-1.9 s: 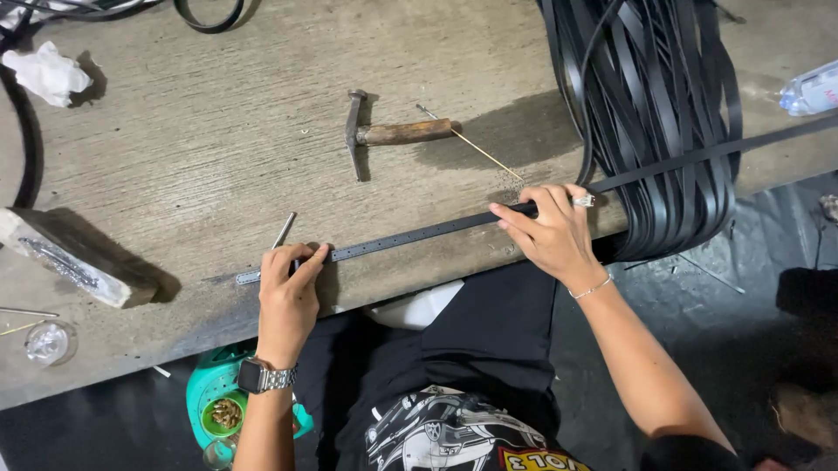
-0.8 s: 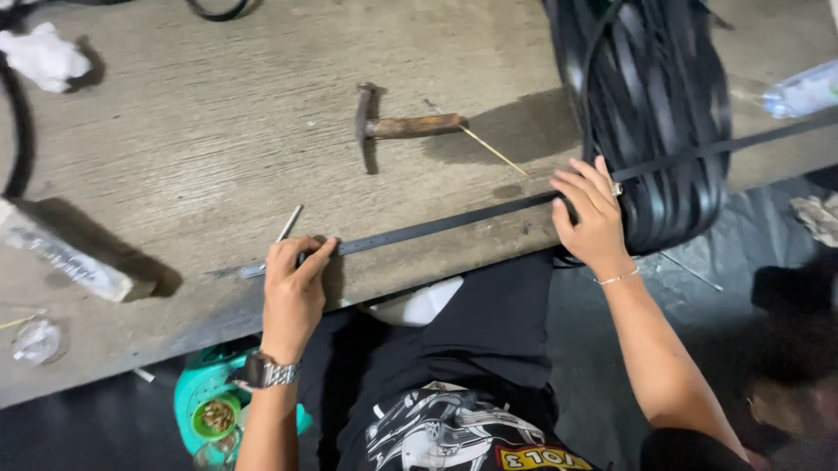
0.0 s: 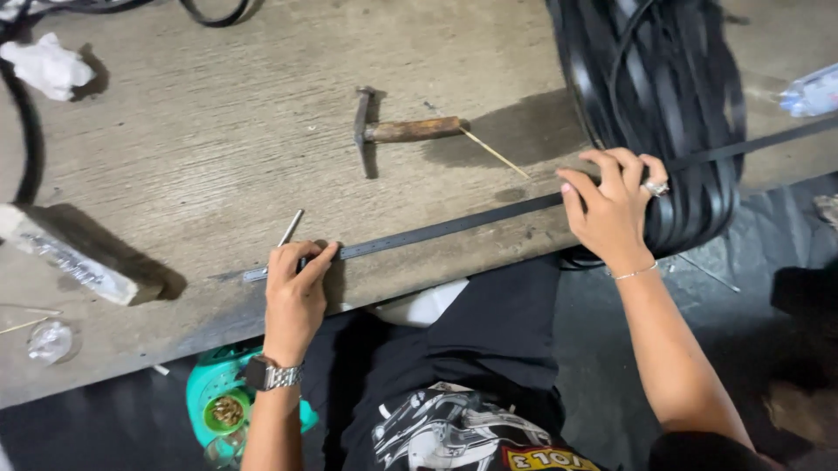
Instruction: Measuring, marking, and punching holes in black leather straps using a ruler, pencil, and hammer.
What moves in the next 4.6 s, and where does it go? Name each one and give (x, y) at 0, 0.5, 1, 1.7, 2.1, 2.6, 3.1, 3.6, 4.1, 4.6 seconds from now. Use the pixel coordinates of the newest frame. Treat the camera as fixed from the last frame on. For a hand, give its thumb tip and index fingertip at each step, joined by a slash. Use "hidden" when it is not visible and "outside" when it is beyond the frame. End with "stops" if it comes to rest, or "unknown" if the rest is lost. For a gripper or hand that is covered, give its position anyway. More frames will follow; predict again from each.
thin yellow marking pen: (481, 143) (486, 141) (503, 157) (374, 245) (372, 247) (379, 245) (370, 205) (369, 218) (357, 225) (388, 229)
black leather strap with holes: (513, 209) (495, 212) stops
left hand: (322, 261)/(335, 246) (318, 262)/(329, 247) (313, 264)/(319, 247) (316, 263)/(324, 250) (315, 263)/(323, 251) (318, 261)/(325, 249) (321, 260)/(321, 245) (319, 259)/(315, 250) (316, 259)/(314, 251) (329, 256)/(325, 246)
right hand: (565, 181)/(562, 176) (524, 160)/(529, 160) (521, 206)/(512, 198) (398, 244)/(396, 229) (398, 244)/(393, 233) (395, 245)/(393, 230) (341, 226)/(337, 238) (336, 238)/(337, 247) (323, 241)/(324, 249) (356, 238)/(353, 251)

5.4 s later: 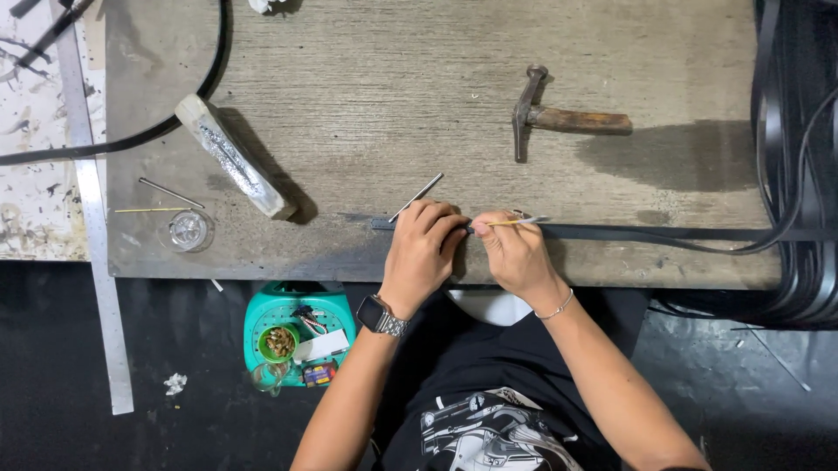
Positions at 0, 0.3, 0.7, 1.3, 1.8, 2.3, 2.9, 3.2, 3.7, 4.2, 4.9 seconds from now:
thin yellow marking pen: (511, 221) (554, 220) (548, 221) (541, 220) (577, 227) (567, 226) (543, 224) (587, 230) (582, 221) (569, 223) (613, 232)
left hand: (465, 228)/(465, 222) (466, 229)/(466, 221) (483, 233)/(483, 220) (485, 230)/(483, 222) (485, 228)/(483, 221) (502, 231)/(501, 222) (502, 230)/(500, 223) (502, 229)/(502, 223) (517, 232)/(516, 222) stops
right hand: (474, 223)/(472, 227) (509, 219)/(497, 229) (509, 222)/(501, 234) (499, 221)/(492, 229) (534, 221)/(520, 229) (531, 224)/(521, 232) (507, 223)/(503, 228) (544, 223)/(530, 229) (545, 221)/(534, 230) (535, 223)/(527, 228) (573, 228)/(559, 234)

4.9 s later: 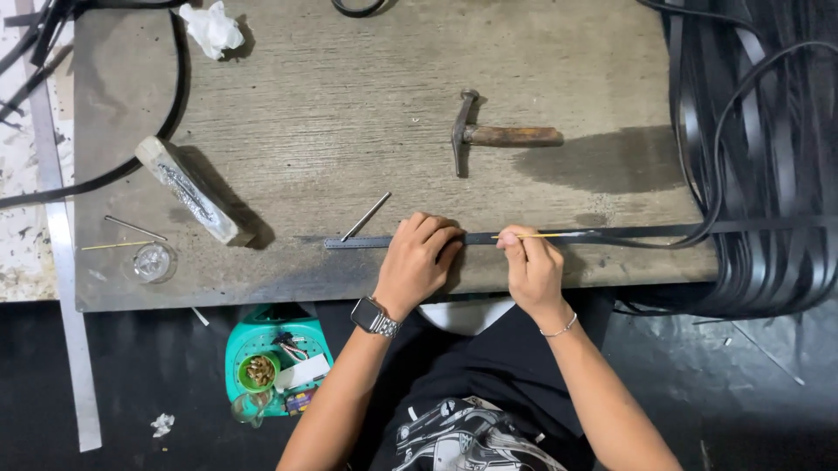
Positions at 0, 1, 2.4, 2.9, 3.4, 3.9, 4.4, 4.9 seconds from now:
thin yellow marking pen: (546, 235) (524, 231) (541, 231) (581, 238) (569, 231) (553, 232) (585, 240) (587, 237)
left hand: (461, 241)/(459, 234) (476, 241)/(474, 234) (493, 239)/(489, 233) (494, 240)/(490, 232) (509, 243)/(504, 230) (508, 242)/(505, 233) (506, 240)/(505, 232) (522, 239)/(521, 230)
right hand: (509, 234)/(500, 241) (491, 232)/(485, 239) (509, 232)/(501, 239) (541, 234)/(528, 243) (536, 231)/(526, 240) (523, 232)/(514, 236) (548, 237)/(536, 242) (551, 233)/(539, 242)

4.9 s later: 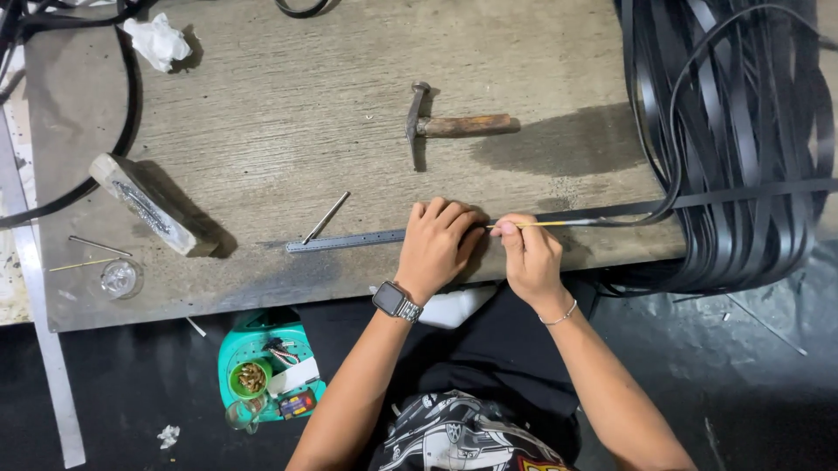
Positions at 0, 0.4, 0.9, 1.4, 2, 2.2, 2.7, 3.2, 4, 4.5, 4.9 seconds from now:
thin yellow marking pen: (543, 224) (522, 226) (594, 232) (571, 223) (564, 218) (555, 216) (562, 211) (594, 232) (493, 190) stops
black leather strap with holes: (557, 218) (557, 218) (557, 218) (557, 218) (557, 218) (557, 218) (557, 218) (560, 211) (521, 217) stops
plain black leather strap: (635, 208) (635, 208) (635, 208) (635, 208) (635, 208) (635, 208) (635, 208) (635, 208) (621, 217) (620, 228) (506, 28)
left hand: (482, 230)/(479, 220) (482, 229)/(479, 221) (483, 230)/(479, 221) (492, 230)/(483, 218) (501, 229)/(496, 218) (500, 230)/(495, 218) (500, 230)/(497, 220) (498, 221)/(492, 206) (412, 249)/(419, 230) (448, 278)/(445, 274) (435, 271)/(434, 267)
right hand: (507, 222)/(498, 232) (492, 224)/(487, 227) (556, 228)/(537, 239) (532, 217)/(518, 225) (524, 218)/(514, 225) (517, 217)/(510, 223) (526, 215)/(516, 224) (565, 239)/(545, 254) (528, 225)/(526, 221) (550, 261)/(531, 248) (445, 97)/(429, 121)

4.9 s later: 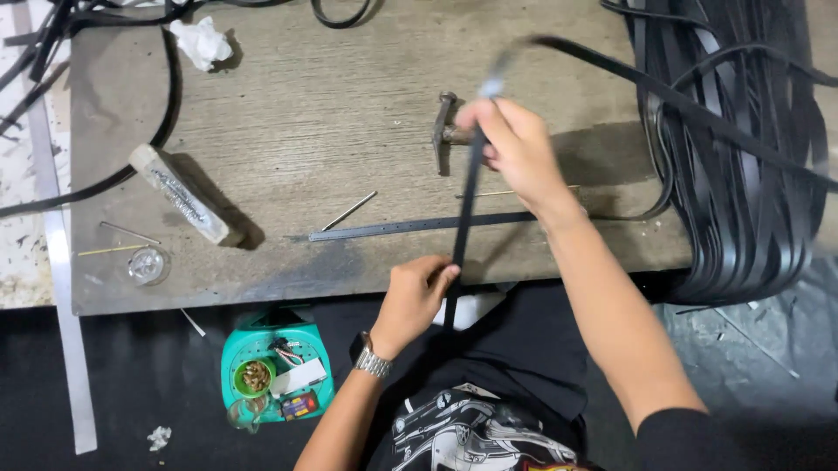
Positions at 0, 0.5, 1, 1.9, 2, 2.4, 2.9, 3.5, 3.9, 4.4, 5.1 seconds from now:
wooden-handled hammer: (458, 135) (458, 135) (458, 135) (458, 135) (458, 135) (458, 135) (458, 135) (458, 135) (458, 135) (473, 133) (481, 237)
slim metal hole punch: (350, 209) (350, 209) (361, 199) (398, 222) (397, 222) (397, 223) (417, 218) (421, 221) (423, 222) (437, 233) (438, 236)
plain black leather strap: (537, 41) (469, 61) (468, 60) (476, 60) stops
left hand: (457, 265)/(455, 263) (431, 250)/(425, 244) (363, 204)/(355, 199) (396, 226)/(396, 210) (393, 225)/(395, 209) (397, 225)/(401, 213) (415, 213)/(421, 207) (425, 216)/(429, 210) (431, 226)/(433, 219) (432, 234)/(441, 240) (439, 237)/(450, 231)
right hand: (481, 99)/(462, 121) (449, 236)/(432, 232) (433, 256)/(427, 226) (428, 267)/(428, 222) (428, 267)/(427, 222) (429, 267)/(428, 223) (428, 268)/(432, 221) (430, 268)/(434, 223) (432, 268)/(434, 224) (480, 154)/(484, 122) (492, 253)/(498, 234)

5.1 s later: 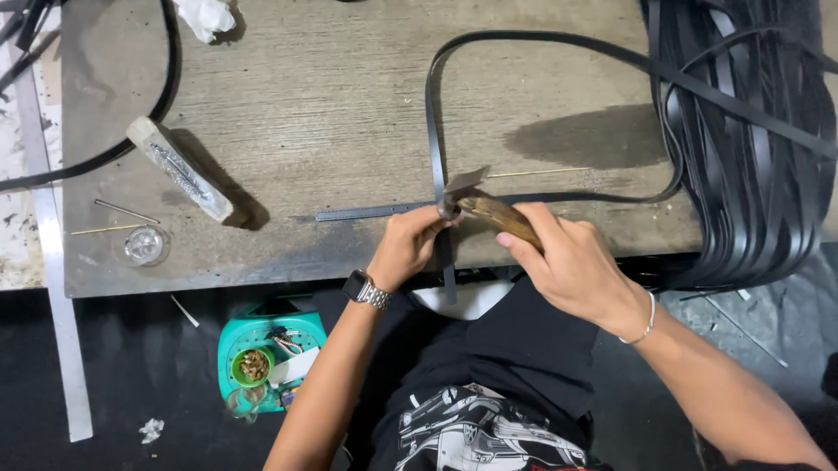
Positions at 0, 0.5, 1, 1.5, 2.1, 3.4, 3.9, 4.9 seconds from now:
wooden-handled hammer: (498, 216) (535, 147) (524, 123) (524, 123) (524, 123) (526, 168) (526, 140) (526, 140)
slim metal hole punch: (449, 218) (451, 216) (440, 200) (428, 199) (441, 206) (443, 207) (439, 202) (434, 201)
left hand: (449, 219)/(461, 213) (449, 219)/(457, 212) (439, 208)/(446, 205) (428, 199)/(434, 194) (439, 210)/(449, 204) (440, 213)/(450, 207) (440, 206)/(448, 204) (434, 202)/(442, 198)
right hand: (508, 234)/(513, 215) (533, 170)/(551, 146) (444, 234)/(441, 195) (438, 246)/(450, 211) (516, 155)/(528, 119) (525, 190)/(537, 155) (445, 234)/(444, 199) (442, 251)/(447, 214)

